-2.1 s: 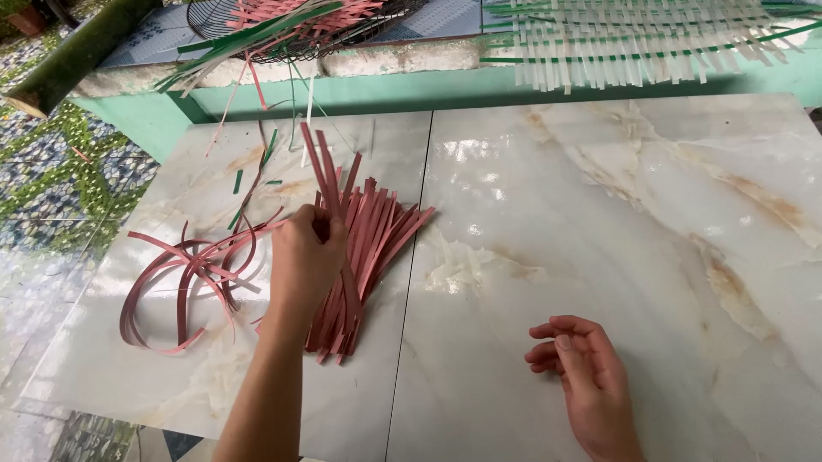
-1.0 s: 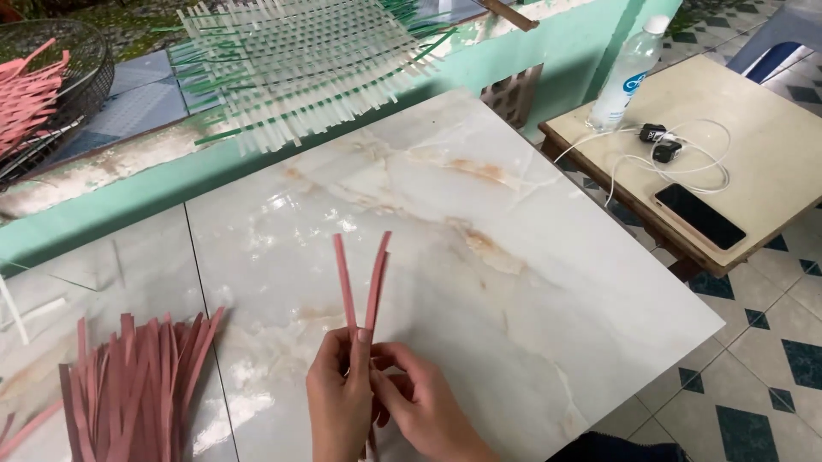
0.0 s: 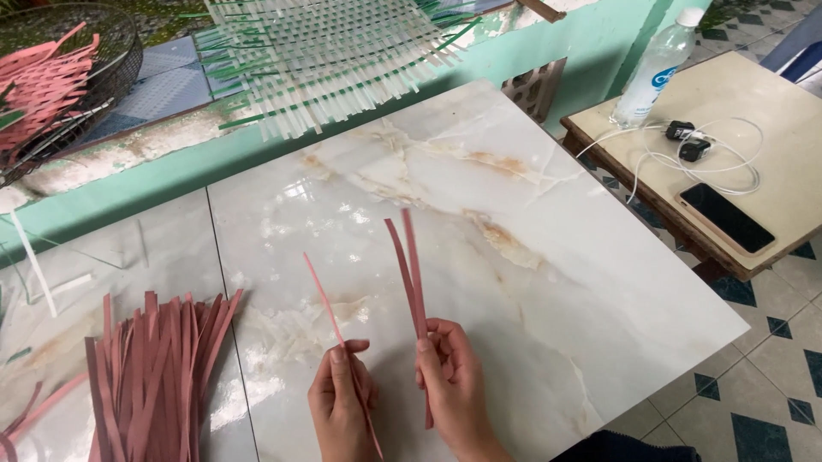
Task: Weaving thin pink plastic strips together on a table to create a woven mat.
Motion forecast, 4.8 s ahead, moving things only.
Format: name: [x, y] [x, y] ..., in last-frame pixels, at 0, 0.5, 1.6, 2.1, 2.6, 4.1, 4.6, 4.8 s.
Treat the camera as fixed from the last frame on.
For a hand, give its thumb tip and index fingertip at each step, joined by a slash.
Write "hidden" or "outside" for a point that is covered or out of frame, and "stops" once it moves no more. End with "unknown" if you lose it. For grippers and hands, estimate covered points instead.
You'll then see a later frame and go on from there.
pink plastic strip: [344, 353] [387, 349] hidden [348, 317] [397, 325] [358, 314] [341, 299] [339, 284]
pink plastic strip: [419, 327] [410, 333] hidden [354, 322] [429, 327] [404, 320] [401, 308] [393, 313]
pink plastic strip: [421, 314] [407, 320] [410, 303] [397, 313] [456, 334] [416, 318] [415, 245] [397, 196]
left hand: [339, 349]/[372, 348] [369, 353]/[335, 315] unknown
right hand: [420, 343]/[415, 337] [406, 355]/[410, 314] [413, 335]/[394, 311] [397, 344]/[381, 323] [449, 355]/[440, 328] [410, 333]/[419, 295] [427, 275]/[427, 254] [401, 233]/[397, 226]

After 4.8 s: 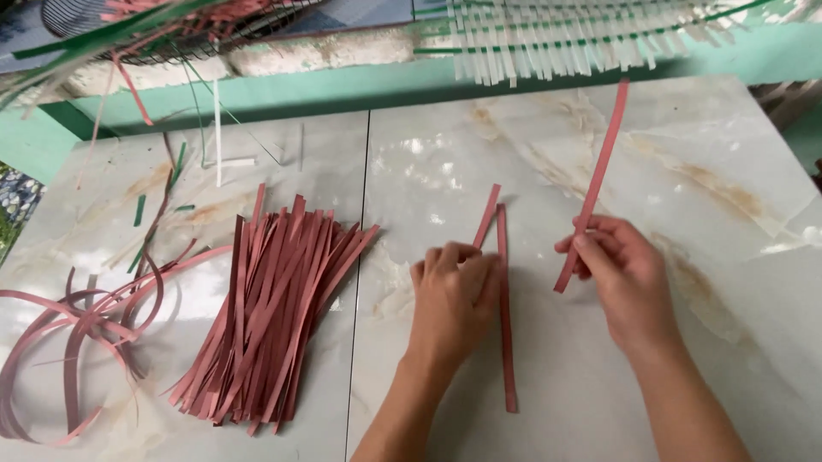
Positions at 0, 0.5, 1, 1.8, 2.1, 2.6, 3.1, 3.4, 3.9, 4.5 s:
pink plastic strip: [470, 263] [449, 266] [438, 307] [455, 306] [444, 307] [448, 308] [442, 312] stops
pink plastic strip: [595, 190] [571, 220] [583, 285] [579, 289] [578, 304] [561, 318] [671, 359] [690, 360] [538, 364] [514, 395]
pink plastic strip: hidden hidden hidden hidden hidden hidden hidden hidden [223, 300] [609, 346]
left hand: [496, 268]/[497, 271] [437, 271]/[447, 267] [407, 355]/[420, 331] [441, 375]/[452, 355] [439, 378]/[446, 356] [442, 381]/[448, 358] [437, 383]/[439, 357] [264, 351]/[259, 332] [237, 347]/[243, 343] [505, 437]/[504, 442]
right hand: [579, 238]/[574, 227] [569, 258]/[567, 232] [608, 330]/[617, 302] [586, 320]/[592, 301] [604, 351]/[609, 320] [570, 358]/[572, 370] [644, 394]/[631, 371] [665, 390]/[648, 373] [619, 388]/[600, 388] [516, 418]/[480, 403]

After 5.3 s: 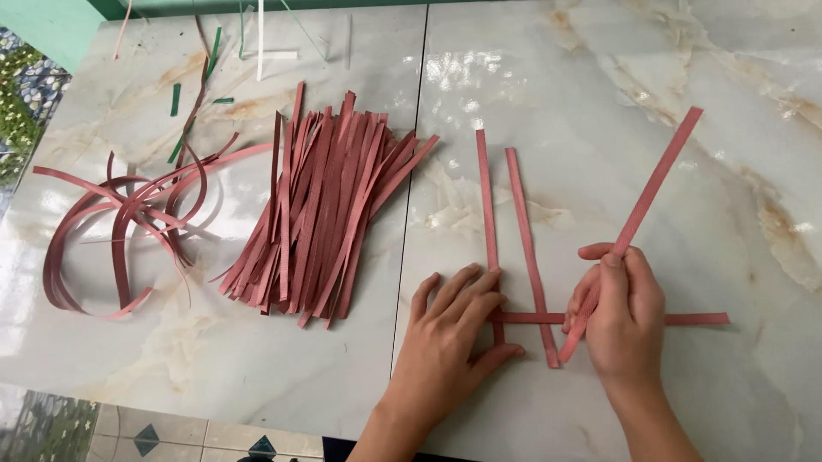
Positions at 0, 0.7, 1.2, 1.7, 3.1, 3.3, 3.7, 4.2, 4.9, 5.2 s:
pink plastic strip: [565, 318] [568, 315] [595, 322] [582, 330] stops
pink plastic strip: [629, 234] [600, 208] [564, 173] [537, 221] [501, 250] stops
left hand: [521, 346]/[498, 309] [494, 334]/[477, 336] [485, 326]/[477, 339] [486, 327]/[478, 337] [514, 342]/[508, 302] [509, 337]/[508, 302] [516, 339]/[513, 304] [511, 338]/[511, 308] [506, 336]/[510, 314] [501, 332]/[506, 305]
right hand: [613, 256]/[591, 292] [561, 258]/[554, 244] [526, 268]/[522, 263] [519, 286]/[523, 285] [540, 347]/[529, 291] [539, 345]/[526, 290] [533, 345]/[525, 291] [526, 343]/[521, 291] [528, 338]/[523, 287] [553, 328]/[559, 296]

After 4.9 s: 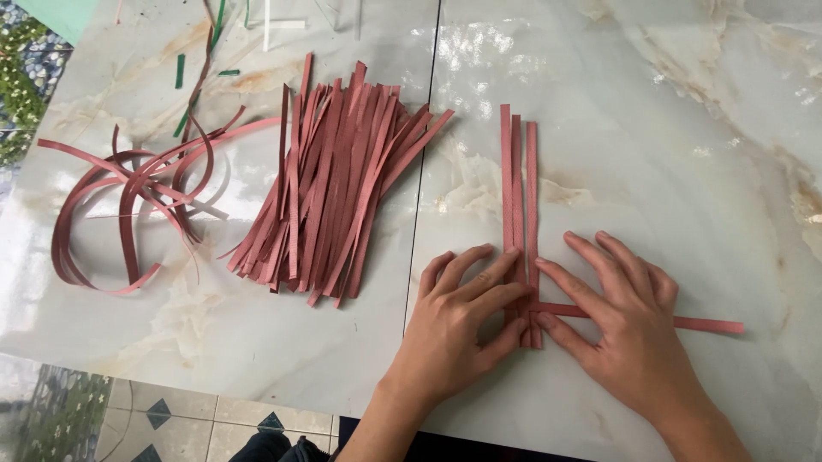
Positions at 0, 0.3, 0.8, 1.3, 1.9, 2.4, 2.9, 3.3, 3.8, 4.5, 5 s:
pink plastic strip: hidden hidden hidden [613, 195] [773, 272] [608, 245] [552, 237] [542, 234] [552, 234] stops
pink plastic strip: hidden hidden hidden [554, 195] [467, 236] [420, 230] [421, 226] [424, 227] [696, 232] [714, 183] [681, 177]
left hand: [522, 317]/[527, 294] [519, 312]/[524, 285] [354, 219]/[349, 231] [514, 302]/[503, 326] [448, 274]/[450, 296] [411, 257]/[420, 266] [413, 254]/[422, 263] [416, 255]/[423, 261] [598, 316]/[574, 326] [553, 317]/[553, 310] [552, 315]/[552, 313]
right hand: [544, 320]/[540, 267] [572, 309]/[579, 277] [598, 299]/[598, 276] [608, 333]/[583, 298] [818, 255]/[751, 254] [599, 285]/[600, 263] [548, 265]/[559, 270] [542, 261]/[548, 266] [601, 295]/[566, 302] [697, 205]/[672, 206] [654, 215]/[639, 224]

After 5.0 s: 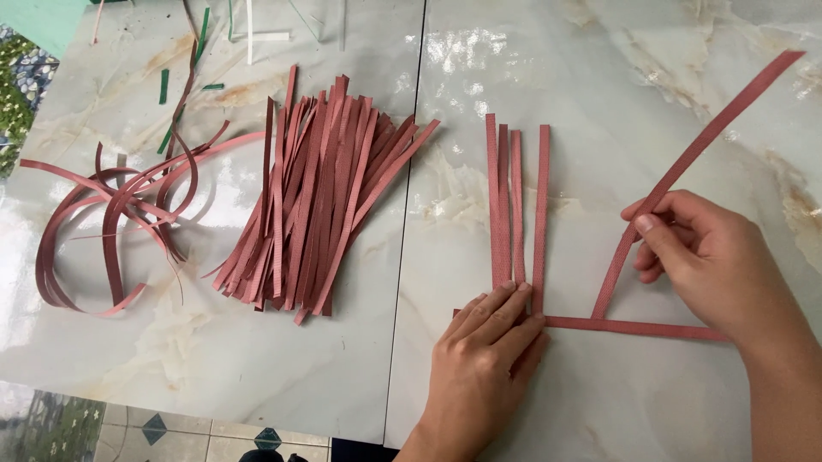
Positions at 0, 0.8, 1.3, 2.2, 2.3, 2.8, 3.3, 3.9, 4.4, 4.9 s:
pink plastic strip: [668, 182] [572, 247] [555, 241] [558, 241] [559, 240] [558, 241] [560, 242] [552, 246] stops
left hand: [540, 326]/[540, 324] [542, 328]/[541, 323] [531, 326]/[540, 310] [506, 326]/[497, 272] [513, 331]/[500, 267] [492, 334]/[503, 263] [520, 338]/[515, 265] [366, 265]/[367, 252] [306, 259]/[306, 271] [295, 257]/[297, 266]
right hand: [642, 221]/[628, 230] [569, 352]/[564, 261] [548, 347]/[548, 252] [544, 352]/[549, 250] [538, 355]/[539, 252] [535, 354]/[534, 262] [534, 353]/[532, 261] [593, 327]/[613, 225] [596, 321]/[613, 234] [601, 318]/[610, 236]

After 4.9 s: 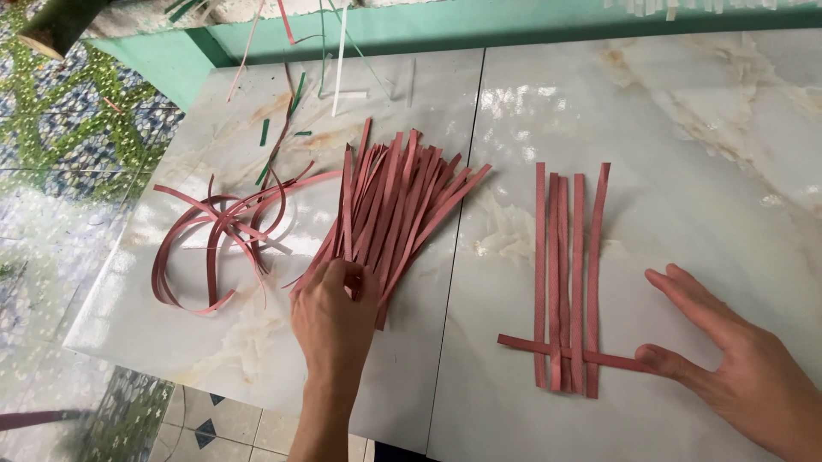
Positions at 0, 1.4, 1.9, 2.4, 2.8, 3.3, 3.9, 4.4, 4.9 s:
pink plastic strip: [366, 237] [726, 406] outside [768, 325] [730, 266] [715, 281] [699, 294] [691, 278] [693, 276]
left hand: [362, 274]/[362, 283] [616, 384]/[597, 346] unknown
right hand: [639, 351]/[650, 276] [733, 401]/[706, 400] outside unknown

